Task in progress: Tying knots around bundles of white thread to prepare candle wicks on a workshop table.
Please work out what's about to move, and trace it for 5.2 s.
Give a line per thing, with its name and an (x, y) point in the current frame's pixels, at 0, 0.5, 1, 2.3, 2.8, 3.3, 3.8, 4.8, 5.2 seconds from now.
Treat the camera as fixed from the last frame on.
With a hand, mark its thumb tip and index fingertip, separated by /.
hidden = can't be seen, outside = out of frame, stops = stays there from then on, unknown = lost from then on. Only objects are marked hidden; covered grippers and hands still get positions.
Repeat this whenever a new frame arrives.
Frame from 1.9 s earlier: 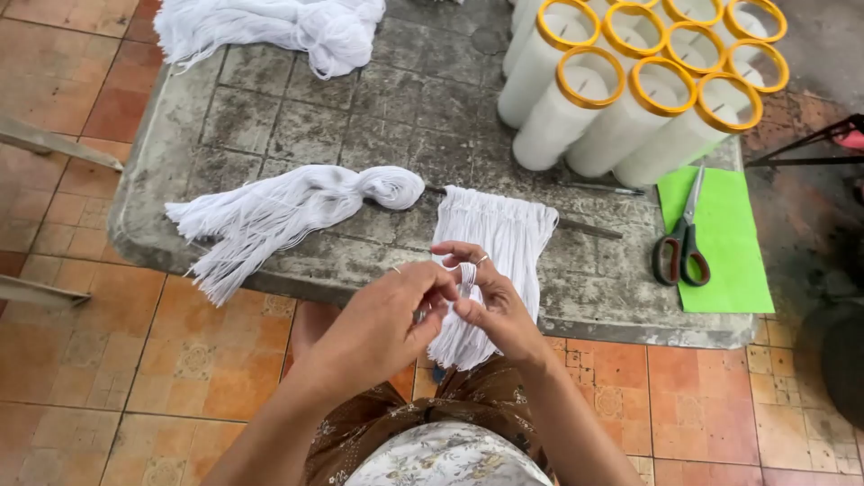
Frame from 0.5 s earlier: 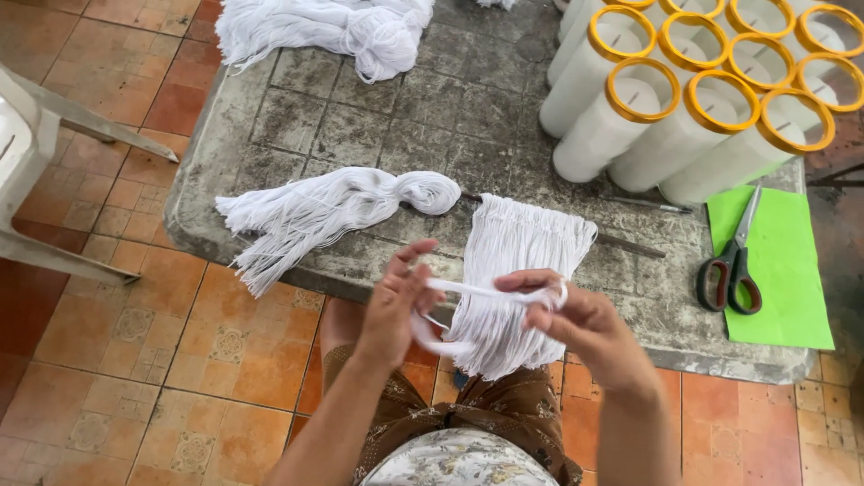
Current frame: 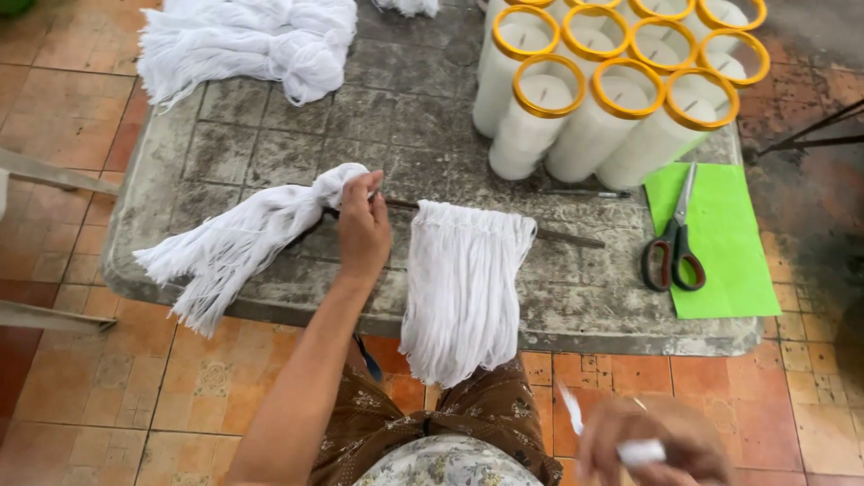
thin rod hung with white wicks: (468, 257) (458, 255) (461, 262) (470, 264) (466, 265) (456, 269) (468, 272) (442, 348) (184, 407)
small bunch of looped white wicks: (628, 450) (603, 296) (601, 293) (559, 269) (513, 267) hidden hidden hidden hidden
left hand: (378, 193)/(381, 174) (386, 212)/(396, 199) (385, 215)/(396, 206) (405, 219)/(414, 207) (420, 228)/(421, 214) (416, 224)/(415, 214) (416, 222)/(417, 208) (248, 327)/(308, 336) outside/(37, 415)
right hand: (639, 465)/(622, 483) (625, 291)/(611, 286) (629, 293)/(612, 277) (548, 296)/(582, 270) (479, 311)/(486, 280) (423, 420)/(434, 378) (560, 315)/(583, 312) (601, 261)/(522, 280) (446, 415)/(444, 382)

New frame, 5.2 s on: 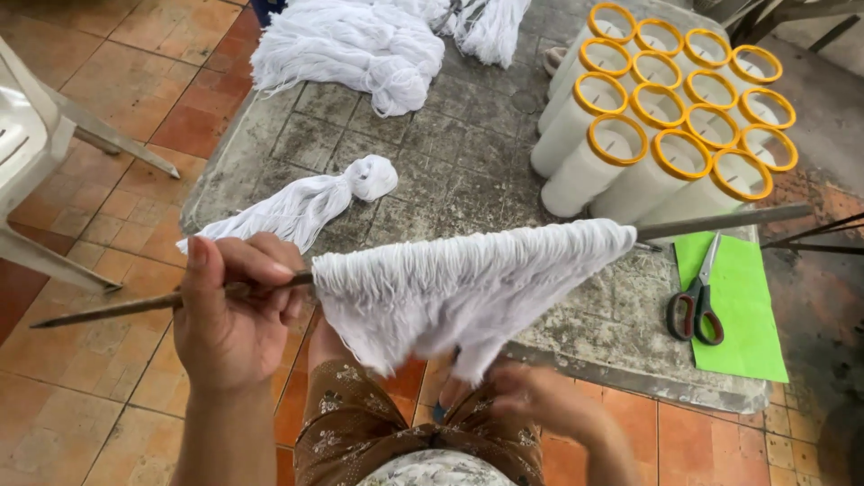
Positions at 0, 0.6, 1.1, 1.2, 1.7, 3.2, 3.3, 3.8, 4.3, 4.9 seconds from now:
thin rod hung with white wicks: (466, 270) (467, 291) (537, 331) (522, 306) (348, 215) (518, 285) (506, 281) (474, 266) stops
knotted bundle of white thread: (290, 212) (290, 212) (290, 212) (290, 212) (290, 212) (290, 212) (290, 212) (276, 214) (308, 243) (315, 247)
left hand: (204, 242)/(282, 281) (281, 221)/(323, 265) (252, 225)/(316, 290) (230, 227)/(279, 274) (72, 315)/(200, 292) (449, 229)/(437, 218) (447, 237)/(438, 222) (352, 182)/(342, 149) (381, 257)/(383, 232) (390, 258)/(407, 228)
right hand: (494, 410)/(490, 382) (490, 424)/(489, 397) (480, 419)/(473, 381) (458, 435)/(464, 401) (533, 336)/(552, 285) (468, 382)/(474, 367) (469, 381)/(466, 373) (500, 336)/(498, 345) (405, 299)/(407, 288) (433, 256)/(443, 249)

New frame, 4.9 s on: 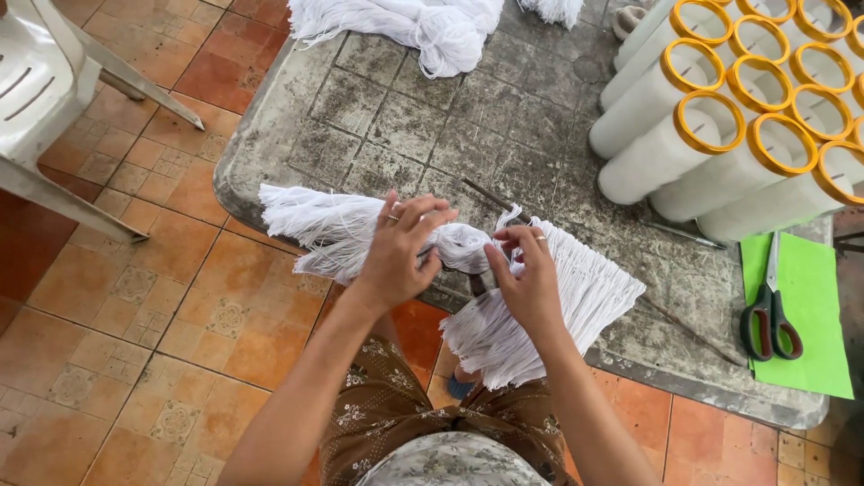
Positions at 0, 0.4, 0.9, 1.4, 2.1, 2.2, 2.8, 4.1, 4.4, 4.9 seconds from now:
white wick strand: hidden hidden hidden (521, 393) (600, 269) (505, 276) (482, 282) (506, 287) (510, 284) (500, 294)
left hand: (436, 247)/(460, 217) (434, 242)/(448, 232) (436, 244)/(447, 239) (440, 226)/(449, 210) (476, 284)/(489, 272) (492, 280)/(504, 273) (493, 284)/(505, 296) (507, 307)/(502, 317) (482, 292)/(485, 306) (487, 295)/(488, 297)
right hand: (485, 249)/(496, 242) (499, 241)/(496, 247) (466, 252)/(474, 254) (558, 416)/(551, 425) (550, 287)/(560, 264) (484, 312)/(488, 290) (483, 304)/(482, 323) (496, 297)/(491, 289) (553, 271)/(548, 277) (500, 305)/(505, 272)

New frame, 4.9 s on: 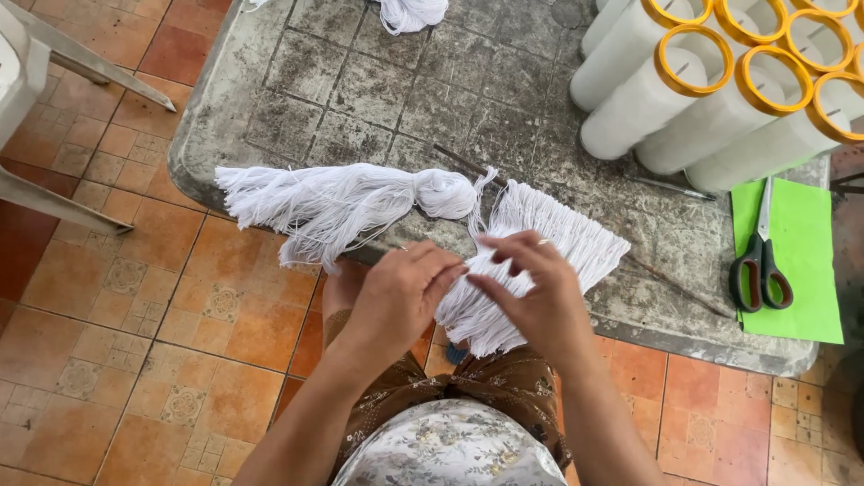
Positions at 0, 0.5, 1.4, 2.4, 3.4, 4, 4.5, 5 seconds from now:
white wick strand: (473, 269) (459, 252) (457, 260) (474, 290) (490, 269) (490, 280) (467, 276) (464, 268)
left hand: (458, 270)/(461, 273) (436, 268)/(442, 264) (448, 262)/(448, 259) (488, 288)/(491, 280) (483, 266)/(488, 261) (491, 278)/(488, 282) (456, 259)/(465, 269) (442, 254)/(450, 271)
right hand: (474, 279)/(477, 245) (479, 248)/(480, 247) (462, 265)/(467, 263) (503, 288)/(510, 270) (500, 264)/(495, 268) (499, 254)/(490, 275) (481, 284)/(474, 282) (483, 270)/(477, 268)

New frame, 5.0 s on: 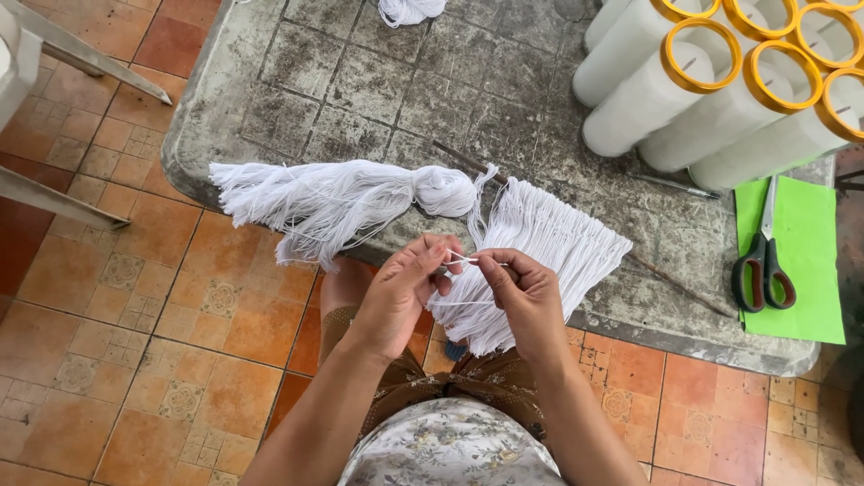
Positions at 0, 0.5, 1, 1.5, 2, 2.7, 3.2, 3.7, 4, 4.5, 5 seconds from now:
white wick strand: (462, 259) (462, 269) (473, 268) (460, 273) (500, 262) (491, 260) (485, 277) (574, 235) (506, 246) (554, 237) (519, 194)
left hand: (439, 244)/(447, 262) (459, 263)/(460, 271) (465, 278)/(459, 269) (450, 245)/(452, 239) (478, 285)/(470, 288) (497, 276)/(482, 270) (473, 288)/(467, 283) (424, 232)/(421, 233) (493, 241)/(487, 239) (460, 293)/(448, 295) (430, 215)/(431, 186)
right hand: (482, 261)/(475, 259) (463, 279)/(460, 252) (473, 261)/(475, 260) (491, 260)/(475, 275) (534, 234)/(487, 216) (512, 252)/(459, 231) (494, 261)/(455, 235) (622, 208)/(584, 188) (552, 212)/(491, 195) (601, 207)/(558, 206) (472, 205)/(471, 198)

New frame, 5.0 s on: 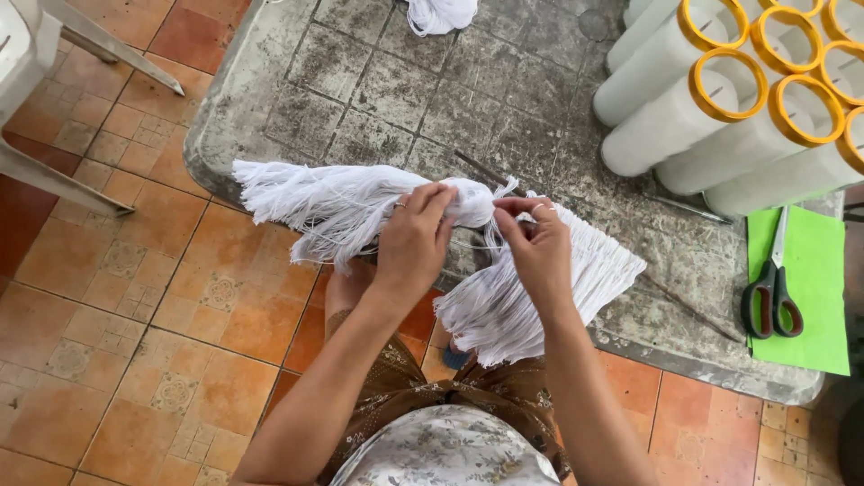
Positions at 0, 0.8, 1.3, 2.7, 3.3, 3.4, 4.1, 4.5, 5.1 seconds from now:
white wick strand: (543, 207) (505, 374) (651, 236) (533, 259) (542, 258) (546, 256) (574, 247) (537, 248) (565, 282)
white wick strand: hidden (453, 307) (603, 241) (480, 259) (476, 259) (478, 250) (484, 259) (481, 266) (483, 323)
left hand: (451, 221)/(454, 192) (420, 223)/(436, 181) (489, 252)/(510, 241) (471, 262)/(468, 257) (470, 255)/(469, 239) (471, 254)/(481, 227) (459, 262)/(459, 261) (466, 287)/(470, 283) (505, 286)/(508, 284)
right hand: (495, 214)/(494, 206) (524, 423)/(482, 458) (603, 233)/(607, 221) (462, 273)/(471, 254) (476, 275)/(475, 270) (478, 272)/(480, 264) (523, 270)/(544, 249) (490, 258)/(486, 250) (507, 296)/(512, 282)

